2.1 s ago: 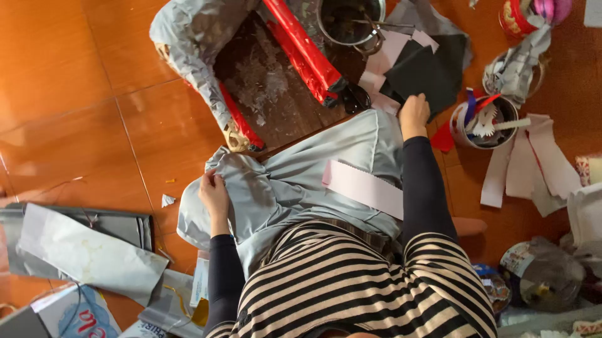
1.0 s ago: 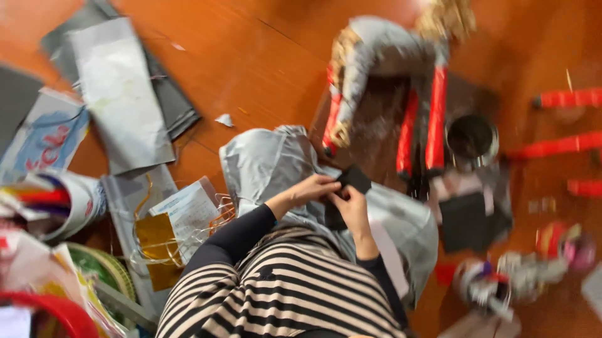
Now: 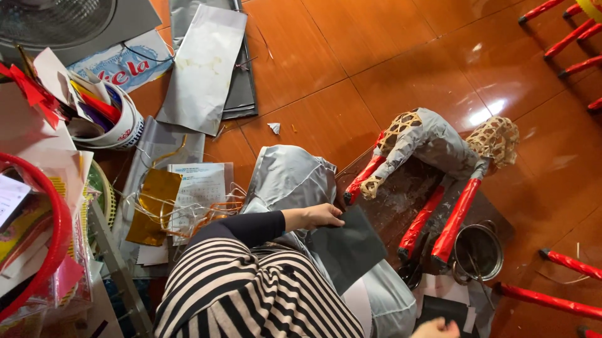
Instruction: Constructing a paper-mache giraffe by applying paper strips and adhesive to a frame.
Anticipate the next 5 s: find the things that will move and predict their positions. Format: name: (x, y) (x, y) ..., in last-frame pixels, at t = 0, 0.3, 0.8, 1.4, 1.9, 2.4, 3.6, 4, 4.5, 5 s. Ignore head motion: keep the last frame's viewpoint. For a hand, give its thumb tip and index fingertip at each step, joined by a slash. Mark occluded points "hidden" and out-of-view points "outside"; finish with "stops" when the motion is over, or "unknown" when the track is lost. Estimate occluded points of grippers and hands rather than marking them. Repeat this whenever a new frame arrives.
black paper sheet: (346, 247) (351, 252) (338, 254) (353, 229) (342, 245) (361, 256) (351, 224) (368, 214) (367, 221) (362, 227)
black paper piece: hidden hidden hidden hidden (370, 267) outside outside stops
left hand: (345, 223)/(345, 225) (356, 227)/(355, 231) (354, 239)/(359, 235) (357, 246)/(354, 236) (355, 234)/(355, 230) (345, 233)/(347, 234) (346, 211)/(354, 222) (360, 221)/(364, 219) (368, 220)/(369, 221) (377, 215)/(375, 214)
right hand: (445, 311)/(449, 312) (377, 266)/(371, 265) (368, 244)/(366, 245) (358, 244)/(355, 245) (376, 262)/(381, 264) outside (366, 255)/(375, 237) (382, 223)/(385, 227) (378, 224)/(382, 230) (378, 214)/(376, 225)

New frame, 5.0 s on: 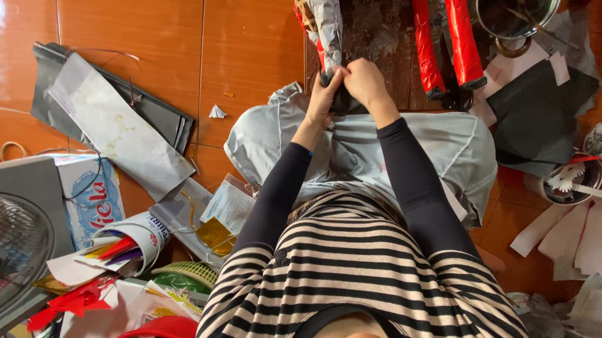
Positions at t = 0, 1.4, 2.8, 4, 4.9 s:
paper-covered bamboo animal frame with red legs: (325, 14) outside outside outside outside
red paper strip with white back: hidden hidden hidden (479, 48) (425, 112)
red paper strip with white back: (451, 202) hidden (397, 158) (454, 161) (454, 161)
left hand: (337, 71)/(337, 69) (327, 68)/(346, 67) (344, 77)/(340, 73) (347, 92)/(351, 87) (298, 62)/(320, 72)
right hand: (338, 68)/(349, 77) (310, 62)/(332, 19) (412, 135)/(414, 137) outside (345, 79)/(328, 63)

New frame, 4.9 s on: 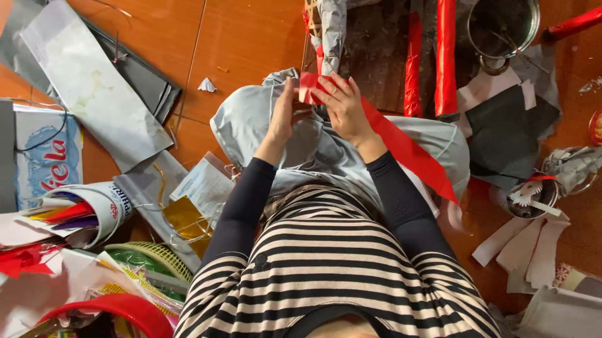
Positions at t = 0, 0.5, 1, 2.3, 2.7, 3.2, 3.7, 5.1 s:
paper-covered bamboo animal frame with red legs: (339, 9) (339, 9) (339, 9) (339, 9) outside outside outside (349, 4)
black paper sheet: (321, 113) (324, 112) (324, 112) hidden hidden hidden hidden (341, 129)
red paper strip with white back: (395, 141) (387, 130) (406, 117) (393, 126) (399, 150) (403, 141) outside (379, 86)
left hand: (287, 79)/(307, 90) (307, 91)/(311, 90) (307, 93)/(310, 99) (339, 89)/(332, 69) (328, 86)/(334, 75) (332, 95)/(315, 69) (356, 10)/outside (351, 112)/(334, 84)
right hand: (328, 102)/(315, 86) (343, 118)/(330, 131) (351, 99)/(354, 94) (356, 94)/(351, 98) (336, 72)/(341, 62) (332, 71)/(324, 69) (330, 91)/(337, 72) (333, 84)/(328, 88)

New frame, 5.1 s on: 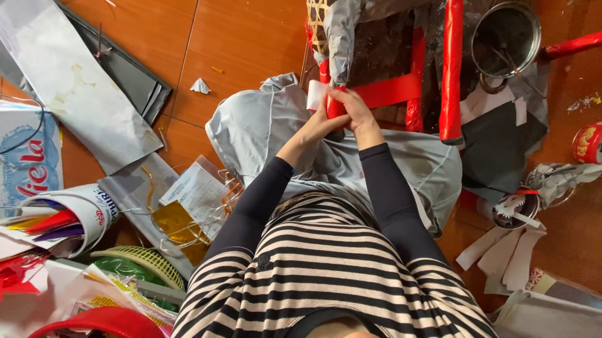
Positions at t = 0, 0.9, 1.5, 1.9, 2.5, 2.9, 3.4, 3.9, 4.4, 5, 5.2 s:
paper-covered bamboo animal frame with red legs: (356, 11) outside outside outside outside outside outside outside outside outside outside
black paper sheet: (336, 134) (331, 136) (328, 137) (334, 132) (331, 135) (331, 139) (335, 139) (327, 145) (334, 147) (333, 150) (329, 150)
red paper strip with white back: (376, 94) (403, 82) (370, 91) (312, 59) (382, 66) (392, 66) (331, 80) (325, 92) (330, 86) (326, 99) (324, 104)
left hand: (347, 119)/(331, 88) (355, 98)/(345, 63) (342, 103)/(326, 80) (316, 57)/(282, 27) (345, 74)/(330, 51) (350, 85)/(346, 76) (349, 85)/(335, 84) (309, 28)/(313, 20) (350, 21)/outside (337, 4)/outside outside
right hand: (330, 89)/(325, 92) (355, 86)/(355, 84) (337, 79)/(330, 80) (338, 68)/(329, 65) (362, 70)/(361, 67) (371, 73)/(370, 67) (341, 50)/(342, 55) (343, 53)/(317, 68) (347, 61)/(325, 79) (342, 63)/(321, 82) (336, 72)/(316, 90)

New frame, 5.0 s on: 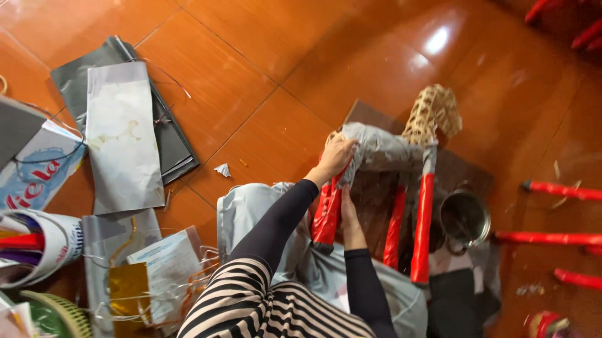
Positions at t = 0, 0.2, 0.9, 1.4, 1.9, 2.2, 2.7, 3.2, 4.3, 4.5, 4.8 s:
paper-covered bamboo animal frame with red legs: (376, 148) (373, 152) (394, 72) (300, 53) (272, 54) (276, 56) (301, 78) (297, 77) (306, 87) (308, 73) (319, 76)
black paper sheet: (322, 247) (317, 248) (351, 220) hidden hidden hidden (292, 215) (302, 217) (326, 201) (312, 197) (312, 197)
red paper strip with white back: (328, 205) (325, 208) (377, 149) (311, 131) (290, 128) (293, 132) (304, 157) (307, 158) (328, 156) (325, 135) (325, 139)
left hand: (354, 149)/(357, 139) (352, 144)/(350, 141) (321, 184)/(323, 170) (259, 177)/(246, 154) (242, 172)/(227, 153) (236, 172)/(220, 148) (244, 176)/(231, 152) (279, 124)/(262, 70) (289, 125)/(254, 77) (276, 156)/(253, 117) (273, 171)/(263, 134)
right hand: (347, 184)/(327, 193) (342, 188)/(323, 196) (356, 199)/(357, 177) (294, 186)/(299, 164) (278, 180)/(295, 153) (278, 188)/(294, 153) (302, 150)/(341, 125) (301, 115)/(339, 78) (317, 117)/(348, 79) (322, 161)/(355, 134) (306, 182)/(328, 154)

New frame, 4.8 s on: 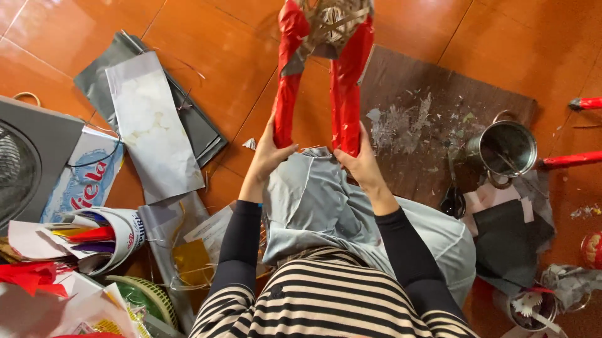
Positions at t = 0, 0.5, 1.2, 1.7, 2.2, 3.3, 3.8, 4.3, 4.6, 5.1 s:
paper-covered bamboo animal frame with red legs: (326, 28) (307, 26) (299, 15) stops
red paper strip with white back: (346, 99) (334, 92) (325, 98) stops
red paper strip with white back: (394, 243) (394, 243) (406, 261) (447, 324) (407, 272) (487, 159) (404, 201) (380, 222) (374, 226) (359, 208)
left hand: (298, 144)/(280, 108) (284, 131)/(276, 114) (319, 213)/(325, 203) (348, 222)/(353, 207) (356, 211)/(365, 206) (383, 171)/(385, 174) (364, 180)/(366, 162) (372, 212)/(367, 205) (378, 213)/(379, 208) (359, 192)/(362, 191)
right hand: (334, 149)/(353, 114) (335, 142)/(339, 119) (399, 230)/(409, 218) (386, 247)/(396, 226) (384, 251)/(389, 216) unknown

